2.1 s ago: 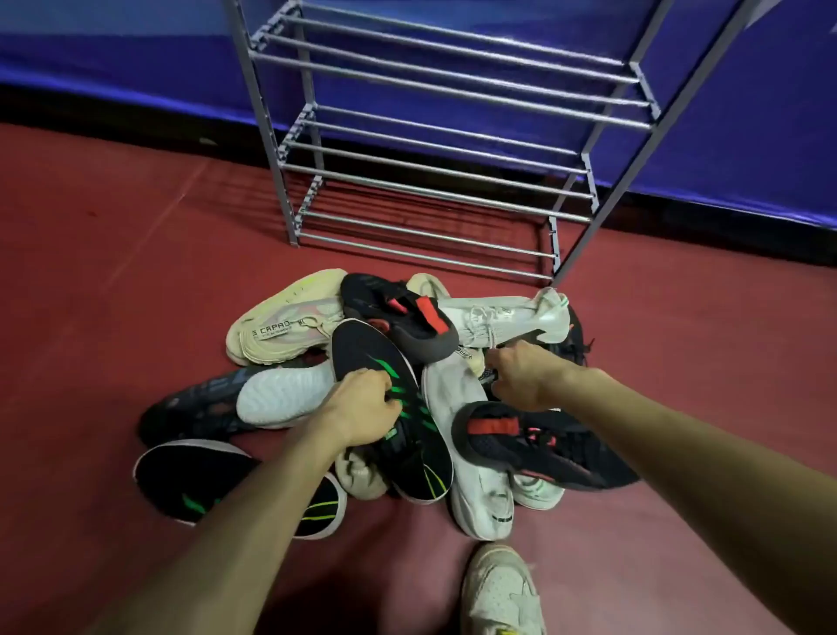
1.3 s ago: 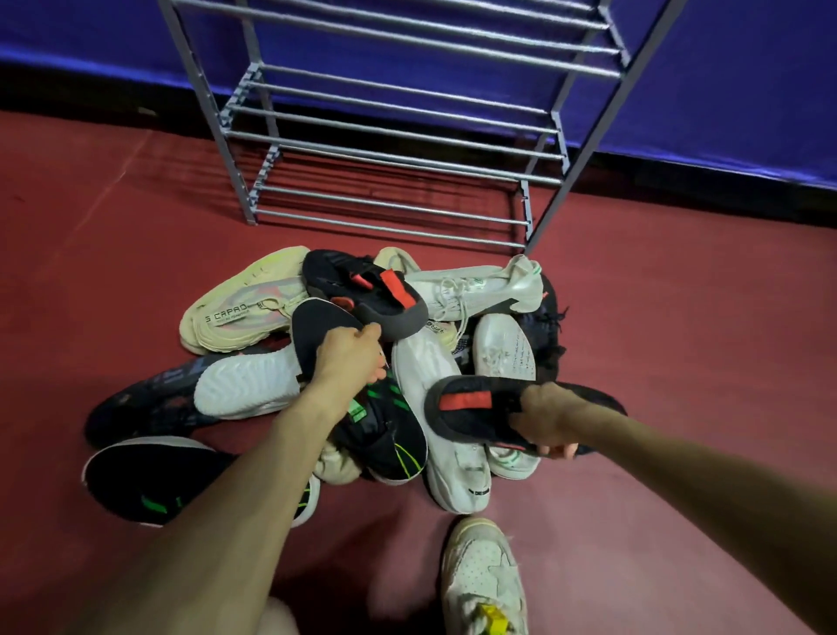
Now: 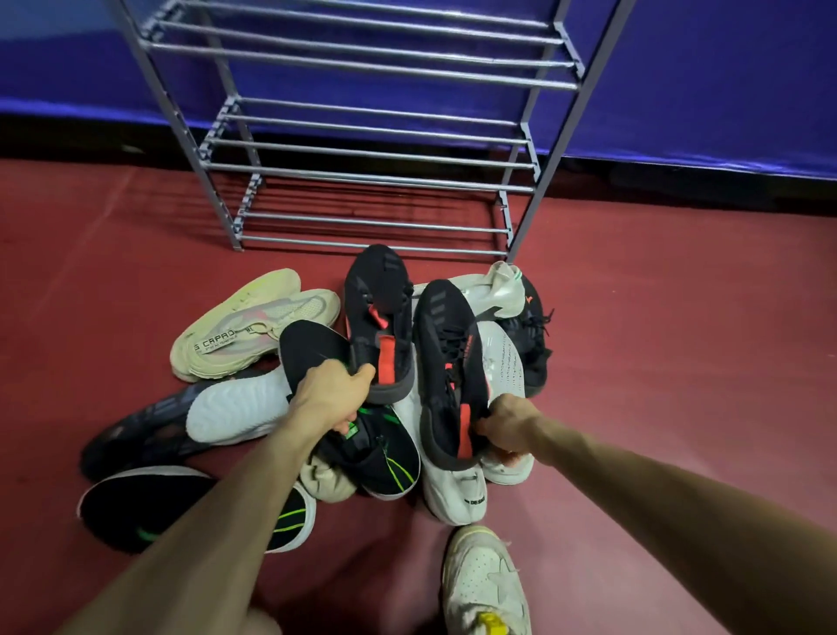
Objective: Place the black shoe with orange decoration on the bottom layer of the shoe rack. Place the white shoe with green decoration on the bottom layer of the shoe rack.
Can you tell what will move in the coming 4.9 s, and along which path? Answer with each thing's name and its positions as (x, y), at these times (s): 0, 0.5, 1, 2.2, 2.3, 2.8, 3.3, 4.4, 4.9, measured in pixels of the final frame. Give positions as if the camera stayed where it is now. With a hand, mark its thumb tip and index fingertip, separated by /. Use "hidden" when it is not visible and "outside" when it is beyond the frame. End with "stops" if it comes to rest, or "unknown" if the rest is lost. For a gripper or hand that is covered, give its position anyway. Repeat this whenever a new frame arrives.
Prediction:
black shoe with orange heel tab: (379, 322) (389, 287) (413, 258) (434, 213) stops
black shoe with orange heel tab: (450, 371) (462, 310) (473, 262) (483, 218) stops
white shoe with green stripes: (481, 292) (481, 292) (481, 292) (481, 292) (481, 292) (481, 292) (481, 292) (447, 303) (398, 305)
left hand: (367, 366)/(356, 403) (367, 325)/(367, 364) (398, 280)/(400, 314) (435, 267)/(442, 262) (424, 280)/(437, 273) (396, 344)/(413, 340) (383, 372)/(389, 365) (385, 374)/(402, 373) (437, 376)/(418, 370)
right hand: (483, 427)/(488, 443) (505, 342)/(503, 359) (511, 271)/(511, 281) (504, 263)/(491, 246) (503, 272)/(490, 254) (517, 339)/(500, 338) (482, 292)/(472, 292) (487, 329)/(484, 308) (408, 329)/(419, 333)

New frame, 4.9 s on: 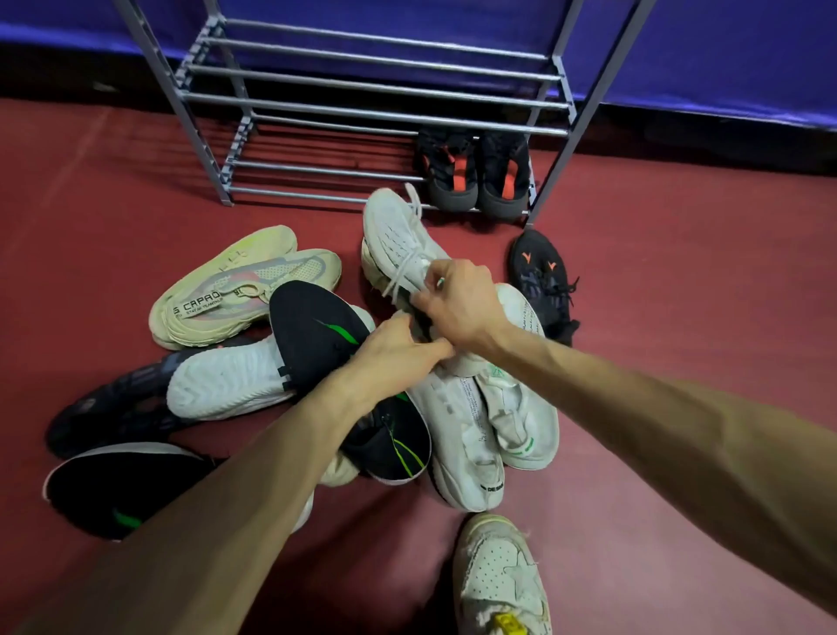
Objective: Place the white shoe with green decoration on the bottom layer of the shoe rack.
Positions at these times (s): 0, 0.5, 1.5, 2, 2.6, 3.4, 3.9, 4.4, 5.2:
white shoe with green stripes: (413, 262) (413, 308) (437, 281) (400, 236) (349, 178) (326, 142) (333, 148) (332, 142) (338, 138)
white shoe with green stripes: (521, 393) (521, 393) (507, 322) (466, 251) (402, 188) (389, 150) (389, 152) (382, 148) (390, 145)
left hand: (458, 348)/(434, 341) (395, 364)/(393, 353) (420, 335)/(424, 320) (411, 294)/(371, 256) (346, 218)/(347, 210) (344, 194)/(319, 160) (342, 205)/(323, 178) (342, 196)/(318, 183) (337, 194)/(326, 161)
right hand: (421, 293)/(434, 298) (495, 294)/(479, 304) (534, 356)/(531, 367) (493, 298)/(486, 282) (430, 212)/(423, 207) (387, 195)/(397, 182) (393, 197)/(404, 182) (393, 177)/(393, 173) (397, 208)/(394, 183)

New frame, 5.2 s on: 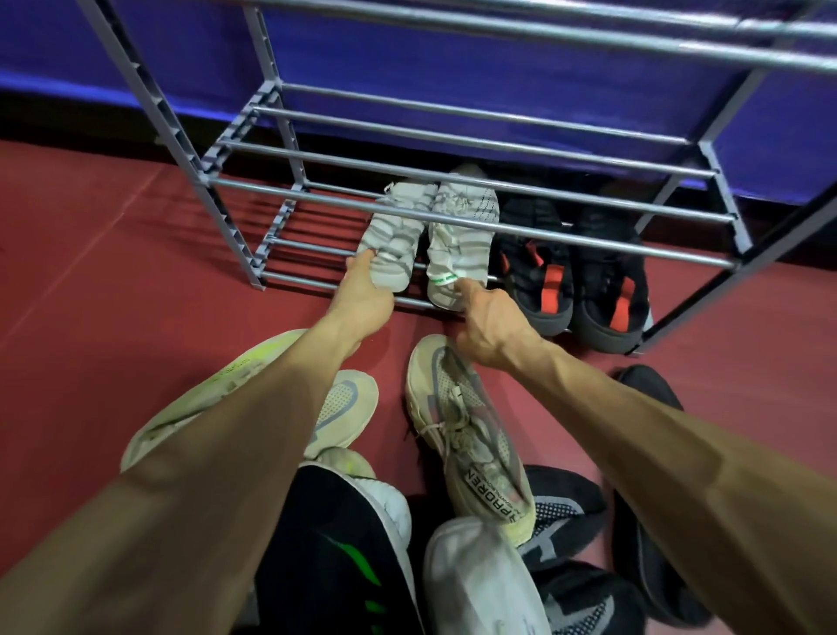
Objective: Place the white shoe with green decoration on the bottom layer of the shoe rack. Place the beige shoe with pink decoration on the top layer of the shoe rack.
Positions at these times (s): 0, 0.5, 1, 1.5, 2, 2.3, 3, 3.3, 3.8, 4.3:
beige shoe with pink accents: (468, 436) (468, 436) (468, 436) (463, 438) (310, 298) (201, 340) (146, 360) (145, 298) (422, 221) (558, 253)
beige shoe with pink accents: (337, 412) (337, 412) (337, 412) (337, 412) (337, 412) (337, 412) (264, 432) (270, 361) (531, 264) (662, 254)
left hand: (386, 303)/(378, 255) (375, 360)/(385, 340) (332, 435)/(345, 426) (347, 434)/(355, 437) (301, 310)/(316, 364) (201, 357)/(191, 378) (97, 392)/(91, 400) (91, 342)/(107, 343) (364, 273)/(392, 270) (558, 304)/(523, 281)
right hand: (462, 330)/(462, 291) (464, 338)/(461, 298) (449, 391)/(456, 385) (499, 439)/(500, 443) (349, 331)/(354, 341) (267, 326)/(292, 389) (340, 431)/(338, 423) (332, 291)/(336, 287) (608, 135)/(591, 184) (735, 189)/(729, 185)

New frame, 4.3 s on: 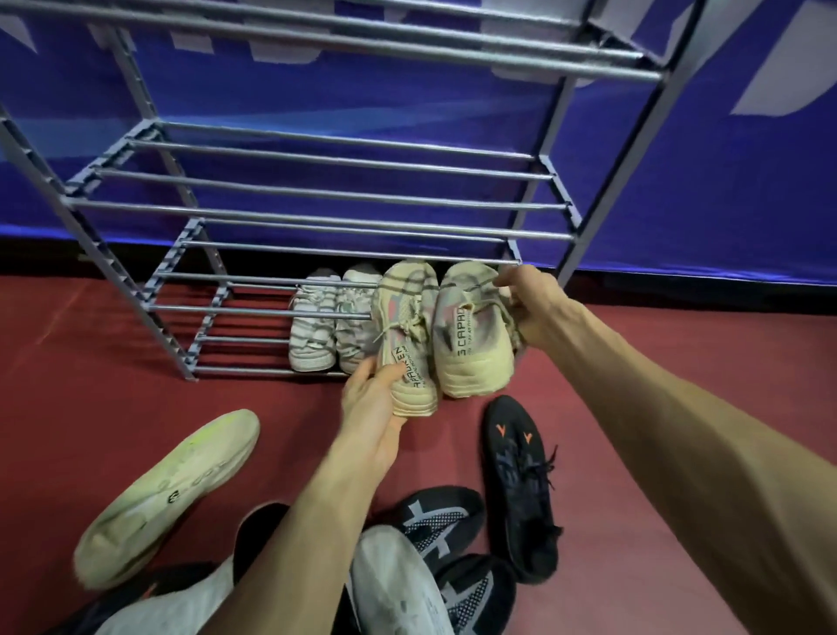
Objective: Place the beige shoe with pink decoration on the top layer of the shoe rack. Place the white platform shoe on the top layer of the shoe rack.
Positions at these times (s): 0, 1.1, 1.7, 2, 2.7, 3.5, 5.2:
beige shoe with pink accents: (407, 335) (425, 274) stops
beige shoe with pink accents: (471, 327) (498, 283) (489, 280) stops
white platform shoe: (396, 583) (396, 583) (396, 583) (396, 583) (396, 583) (373, 492) (328, 493)
white platform shoe: (177, 605) (177, 605) (177, 605) (177, 605) (177, 605) (178, 634) hidden
left hand: (406, 370)/(390, 355) (433, 317)/(420, 311) (423, 333)/(414, 336) (416, 429)/(420, 437) (251, 521)/(262, 521) (215, 576)/(221, 560) unknown
right hand: (494, 289)/(492, 287) (510, 322)/(506, 329) (510, 327)/(502, 330) (489, 415)/(484, 417) (413, 572)/(419, 570) (373, 407)/(359, 420) (345, 507)/(337, 470)

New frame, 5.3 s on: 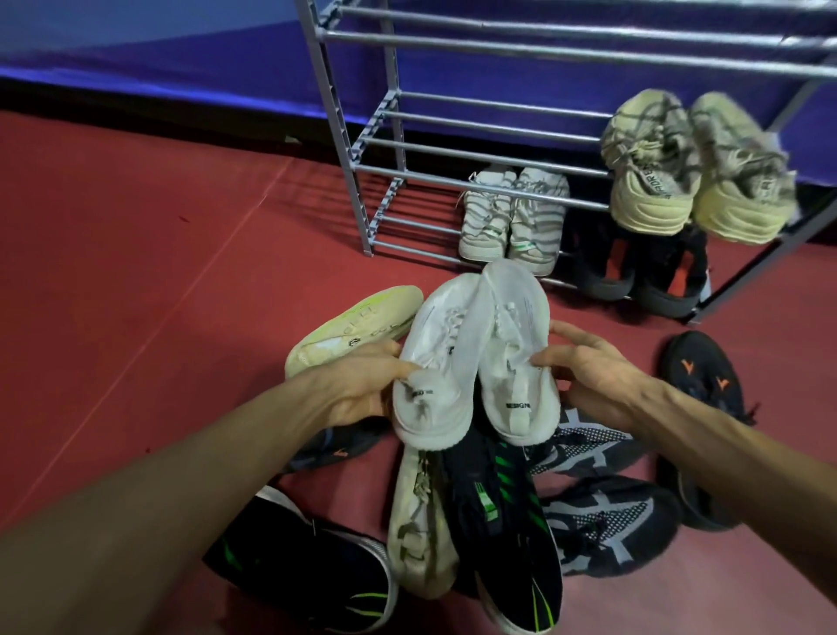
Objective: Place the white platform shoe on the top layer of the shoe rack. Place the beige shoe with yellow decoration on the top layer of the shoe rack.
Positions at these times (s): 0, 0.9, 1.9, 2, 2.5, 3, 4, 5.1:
white platform shoe: (517, 351) (570, 222) (566, 146) (565, 143) stops
white platform shoe: (443, 360) (483, 162) (492, 139) (493, 140) (492, 124) stops
beige shoe with yellow accents: (353, 330) (353, 330) (353, 330) (353, 330) (353, 330) (353, 330) (353, 330) (405, 276)
beige shoe with yellow accents: (421, 521) (421, 521) (421, 521) (421, 521) (421, 521) (421, 521) (424, 281) (512, 149)
left hand: (433, 386)/(434, 372) (440, 187)/(461, 170) (459, 175)/(461, 153) (458, 172)/(455, 156) (429, 284)/(434, 292) (410, 460)/(402, 478) (388, 280)/(393, 316) (374, 243)/(357, 279)
right hand: (533, 364)/(521, 328) (600, 226)/(590, 214) (534, 176)/(528, 177) (531, 176)/(531, 175) (590, 162)/(578, 148) (451, 321)/(439, 295) (427, 309)/(422, 301) (559, 131)/(541, 148)

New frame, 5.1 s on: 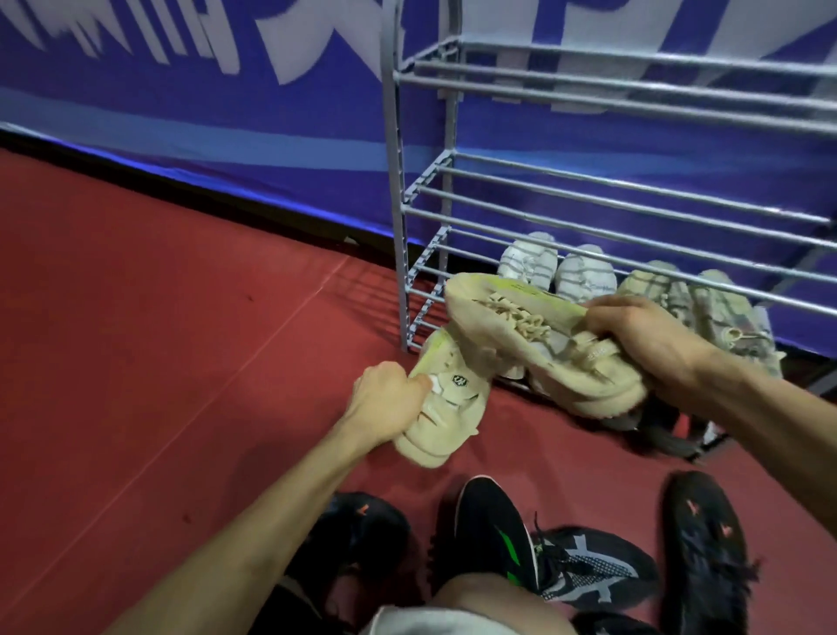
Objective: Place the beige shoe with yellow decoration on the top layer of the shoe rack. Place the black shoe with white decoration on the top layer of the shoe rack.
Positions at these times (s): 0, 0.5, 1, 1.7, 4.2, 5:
beige shoe with yellow accents: (445, 399) (581, 305) (666, 247) (701, 239) stops
beige shoe with yellow accents: (543, 343) (743, 241) (805, 256) (805, 255) (798, 260) (798, 260)
black shoe with white pattern: (591, 567) (591, 567) (591, 567) (591, 567) (542, 525) (558, 315)
black shoe with white pattern: (615, 625) hidden hidden hidden (585, 592) (663, 347)
left hand: (426, 375)/(406, 398) (597, 282)/(575, 305) (672, 234)/(672, 241) (725, 285)/(696, 263) (523, 527)/(504, 517) (540, 312)/(528, 327)
right hand: (578, 330)/(563, 337) (821, 244)/(789, 241) outside outside (620, 629)/outside (732, 325)/(727, 353)

